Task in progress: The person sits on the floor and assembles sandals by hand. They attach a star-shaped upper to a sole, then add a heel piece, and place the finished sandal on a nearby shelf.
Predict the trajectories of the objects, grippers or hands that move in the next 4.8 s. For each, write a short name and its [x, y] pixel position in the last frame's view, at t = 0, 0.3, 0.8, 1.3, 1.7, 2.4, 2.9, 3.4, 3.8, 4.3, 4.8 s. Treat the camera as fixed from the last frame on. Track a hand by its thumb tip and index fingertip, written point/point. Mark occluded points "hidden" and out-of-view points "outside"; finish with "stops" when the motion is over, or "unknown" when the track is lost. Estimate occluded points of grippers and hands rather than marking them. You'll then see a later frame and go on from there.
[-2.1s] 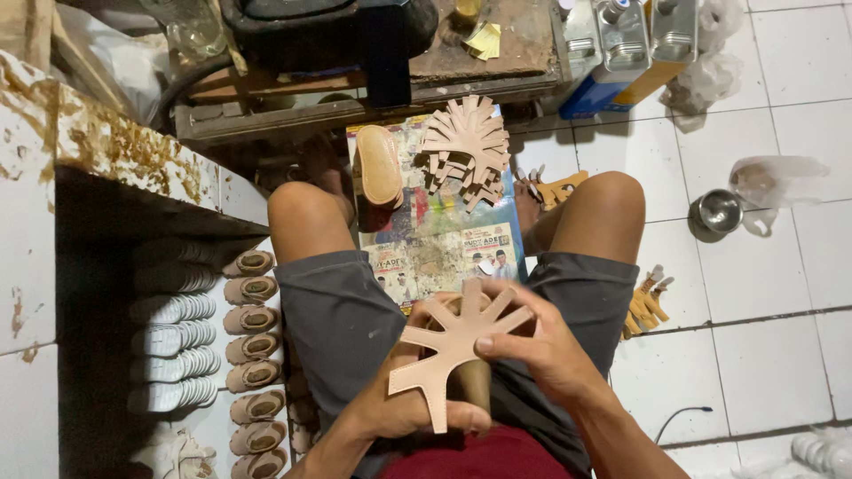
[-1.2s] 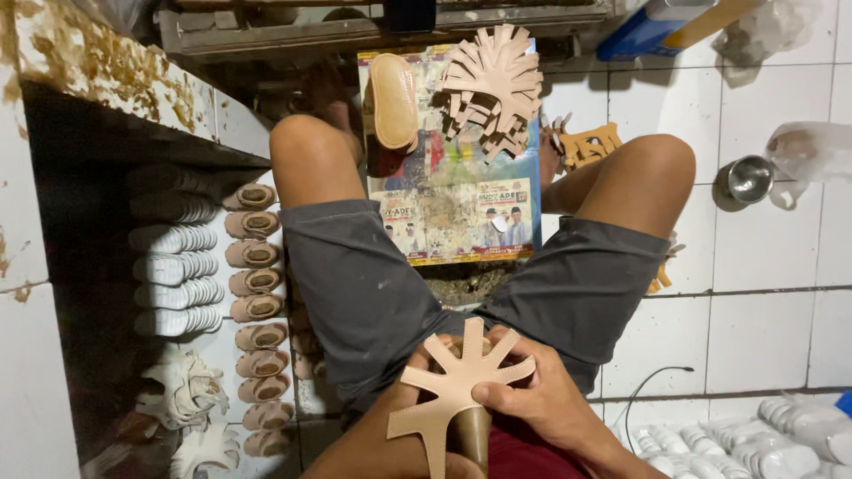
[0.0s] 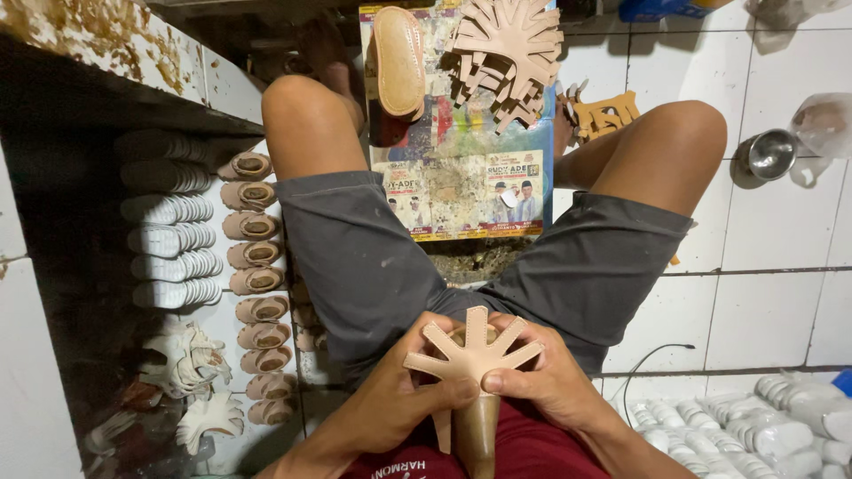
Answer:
beige star-shaped sandal upper: [473, 363] [472, 362] [472, 364] [473, 362] [475, 363] [468, 375] [450, 379] [490, 377] [482, 370] [478, 366] [467, 377]
brown shoe last with sole: [475, 416] [473, 415] [475, 417] [474, 416] [476, 416] [476, 427] [474, 427] [489, 429] [482, 426] [477, 423] [472, 430]
left hand: [470, 387]/[463, 341] [469, 385]/[465, 341] [467, 388]/[461, 341] [472, 392]/[463, 340] [474, 397]/[464, 344] [463, 405]/[456, 348] [445, 405]/[432, 343] [487, 401]/[477, 347] [482, 400]/[475, 346] [475, 392]/[470, 343] [461, 405]/[452, 357]
right hand: [491, 379]/[473, 332] [493, 380]/[471, 336] [489, 382]/[472, 333] [488, 381]/[477, 354] [489, 380]/[478, 350] [492, 401]/[478, 318] [498, 384]/[504, 382] [536, 425]/[523, 317] [496, 390]/[489, 367] [491, 387]/[482, 366] [488, 400]/[476, 336]

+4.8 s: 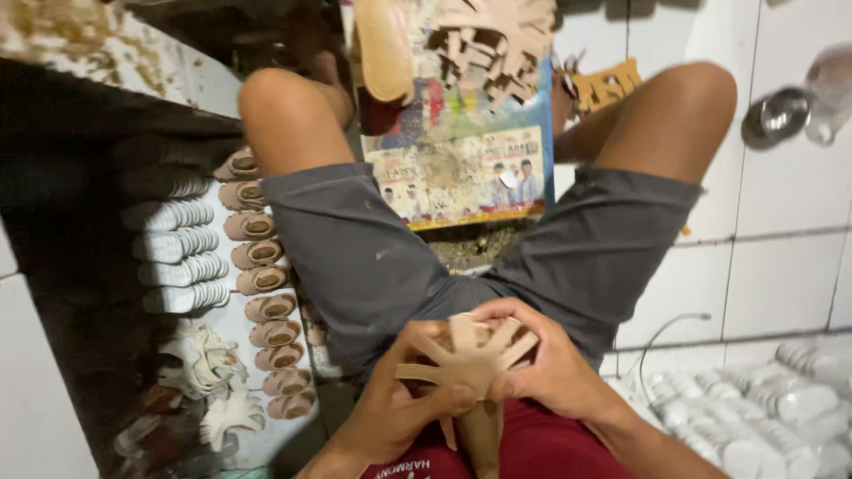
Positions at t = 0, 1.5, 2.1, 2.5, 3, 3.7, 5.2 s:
beige star-shaped sandal upper: [470, 367] [455, 397] [455, 403] [456, 405] [462, 429] [507, 400] [525, 328]
brown shoe last with sole: [478, 422] [488, 432] [487, 439] [488, 440] [492, 457] [511, 458] [516, 384]
left hand: [464, 397]/[453, 349] [451, 422]/[438, 352] [450, 427]/[454, 358] [451, 425]/[431, 355] [462, 459]/[446, 373] [485, 436]/[498, 362] [466, 333]/[477, 331]
right hand: [492, 390]/[477, 325] [496, 377]/[488, 386] [503, 388]/[495, 390] [504, 387]/[498, 388] [492, 400]/[490, 396] [526, 415]/[498, 364] [554, 328]/[521, 278]

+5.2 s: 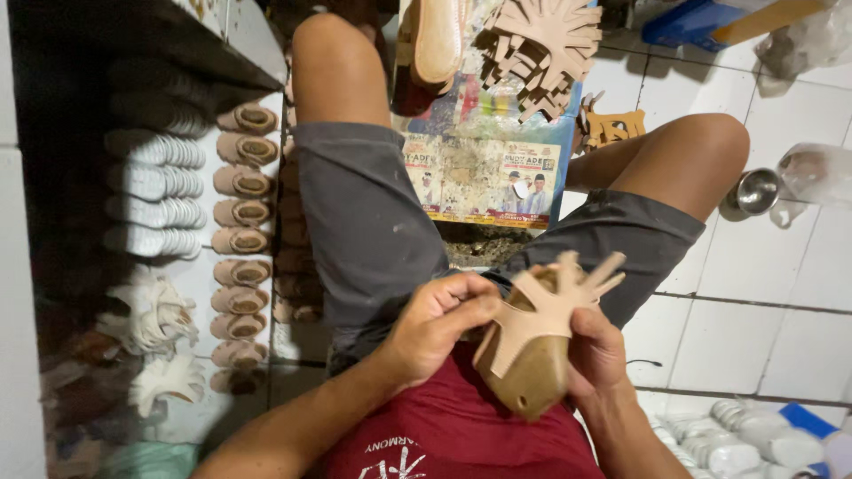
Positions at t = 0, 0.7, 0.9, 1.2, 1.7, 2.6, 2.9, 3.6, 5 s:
beige star-shaped sandal upper: [549, 310] [506, 267] [510, 268] [497, 260] [544, 358] [525, 378] [514, 347] [524, 366] [522, 362]
brown shoe last with sole: [530, 362] [498, 314] [498, 317] [489, 310] [529, 398] [524, 411] [506, 401] [515, 409] [507, 399]
left hand: [490, 304]/[500, 305] [456, 266]/[467, 260] [458, 268]/[466, 264] [455, 262]/[468, 248] [508, 334]/[509, 343] [504, 363]/[530, 275] [512, 355]/[503, 296] [519, 370]/[517, 324] [510, 374]/[509, 326]
right hand: [580, 312]/[546, 265] [541, 275]/[521, 232] [538, 271]/[511, 229] [523, 272]/[508, 236] [583, 357]/[549, 315] [560, 390]/[548, 285] [516, 368]/[521, 269] [532, 305]/[538, 311] [544, 325]/[536, 313]

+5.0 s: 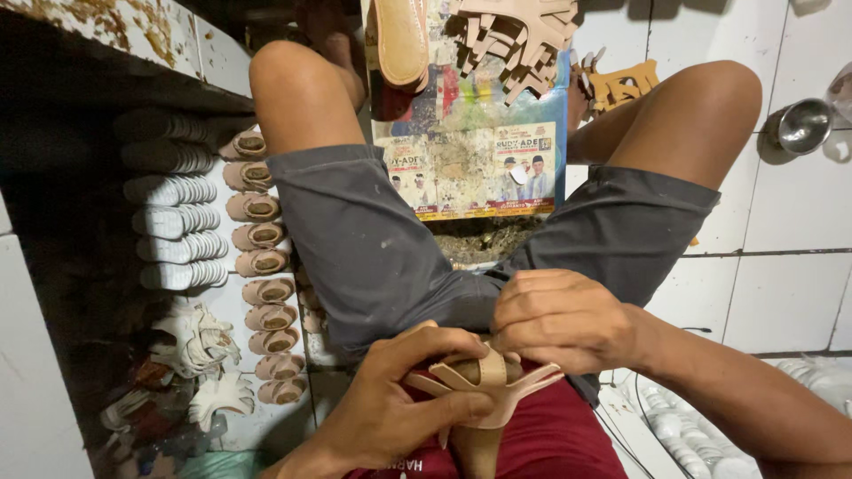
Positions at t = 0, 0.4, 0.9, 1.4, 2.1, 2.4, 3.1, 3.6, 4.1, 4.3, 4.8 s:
beige star-shaped sandal upper: [491, 395] [489, 411] [477, 451] [443, 391] [439, 393] [458, 420] [474, 382] [489, 404] [517, 390] [499, 393] [487, 433]
brown shoe last with sole: [477, 438] [474, 436] [462, 447] [450, 429] [460, 432] [469, 450] [477, 428] [490, 439] [499, 438] [491, 443] [482, 471]
left hand: [483, 407]/[479, 355] [480, 434]/[477, 381] [461, 475]/[459, 419] [429, 403]/[424, 337] [416, 402]/[416, 346] [438, 443]/[441, 374] [458, 393]/[459, 340] [483, 441]/[495, 392] [507, 401]/[467, 311] [486, 412]/[467, 376] [460, 401]/[484, 362]
right hand: [512, 353]/[501, 342] [529, 405]/[500, 370] [504, 440]/[491, 415] [513, 350]/[469, 310] [465, 354]/[467, 360] [473, 397]/[402, 298] [507, 331]/[503, 335] [511, 385]/[486, 338] [544, 387]/[538, 268] [526, 397]/[529, 284] [538, 445]/[526, 300]

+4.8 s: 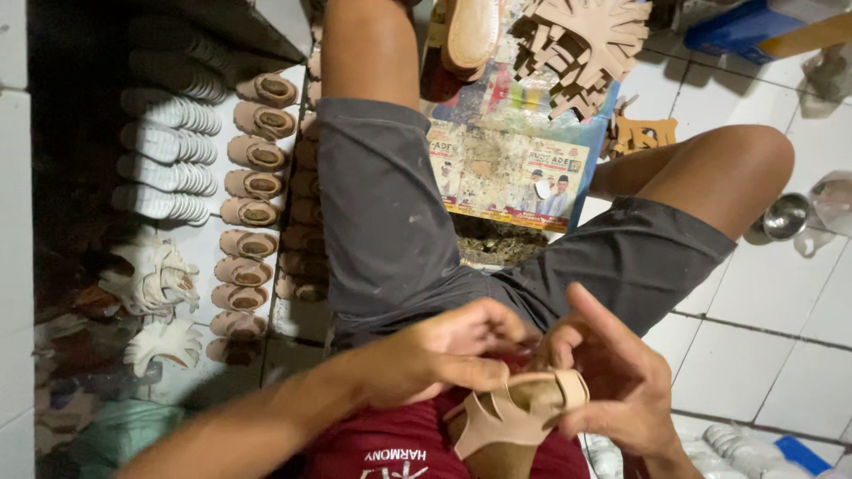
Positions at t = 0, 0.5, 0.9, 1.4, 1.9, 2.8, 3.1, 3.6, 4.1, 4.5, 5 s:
beige star-shaped sandal upper: [516, 415] [532, 388] [531, 404] [515, 430] [530, 257] [648, 167] [591, 175] [523, 187] [521, 182] [519, 180] [620, 145]
brown shoe last with sole: [506, 451] [521, 429] [526, 445] [510, 466] [521, 297] [626, 213] [574, 212] [514, 218] [515, 212] [514, 211] [600, 191]
left hand: [498, 378]/[522, 346] [521, 359]/[530, 342] [534, 358]/[525, 366] [526, 393]/[549, 388] [521, 219]/[545, 214] [607, 226]/[622, 150] [545, 226]/[573, 164] [491, 224]/[508, 184] [491, 218]/[507, 178] [491, 217]/[508, 175] [571, 200]/[593, 112]
right hand: [568, 436]/[577, 295] [560, 399]/[572, 277] [555, 415]/[583, 278] [553, 461]/[578, 304] [552, 269]/[518, 255] [664, 239]/[630, 179] [611, 238]/[596, 179] [540, 230]/[525, 197] [545, 226]/[525, 189] [544, 226]/[529, 187] [673, 215]/[624, 159]

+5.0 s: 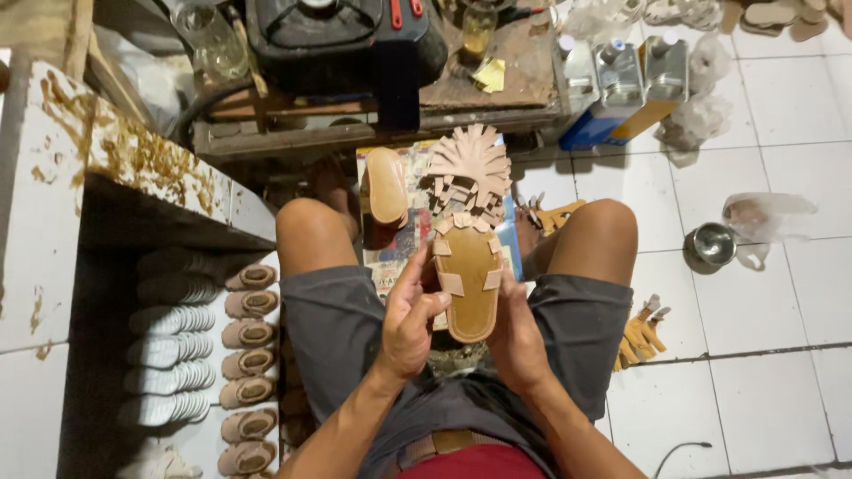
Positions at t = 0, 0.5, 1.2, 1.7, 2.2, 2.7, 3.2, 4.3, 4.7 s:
beige star-shaped sandal upper: [467, 250] [465, 301] [482, 356] [506, 324] [443, 254] [495, 243] [494, 216] [484, 215] [488, 223]
brown shoe last with sole: [469, 282] [469, 339] [484, 384] [505, 353] [433, 289] [482, 260] [488, 231] [477, 231] [480, 239]
tan heel strap piece: hidden hidden hidden hidden hidden [655, 190] [638, 162] [642, 169] [707, 190]
left hand: [443, 295]/[439, 237] [465, 338]/[461, 297] [468, 346]/[481, 347] [499, 339]/[486, 297] [426, 255]/[459, 252] [498, 255]/[478, 234] [502, 224]/[479, 196] [493, 227]/[469, 195] [498, 245]/[473, 203]
right hand: [521, 282]/[486, 255] [495, 301]/[471, 280] [492, 347]/[481, 333] [515, 328]/[515, 316] [604, 277]/[597, 261] [635, 256]/[628, 251] [595, 171]/[599, 158] [610, 168]/[615, 169] [710, 172]/[687, 180]

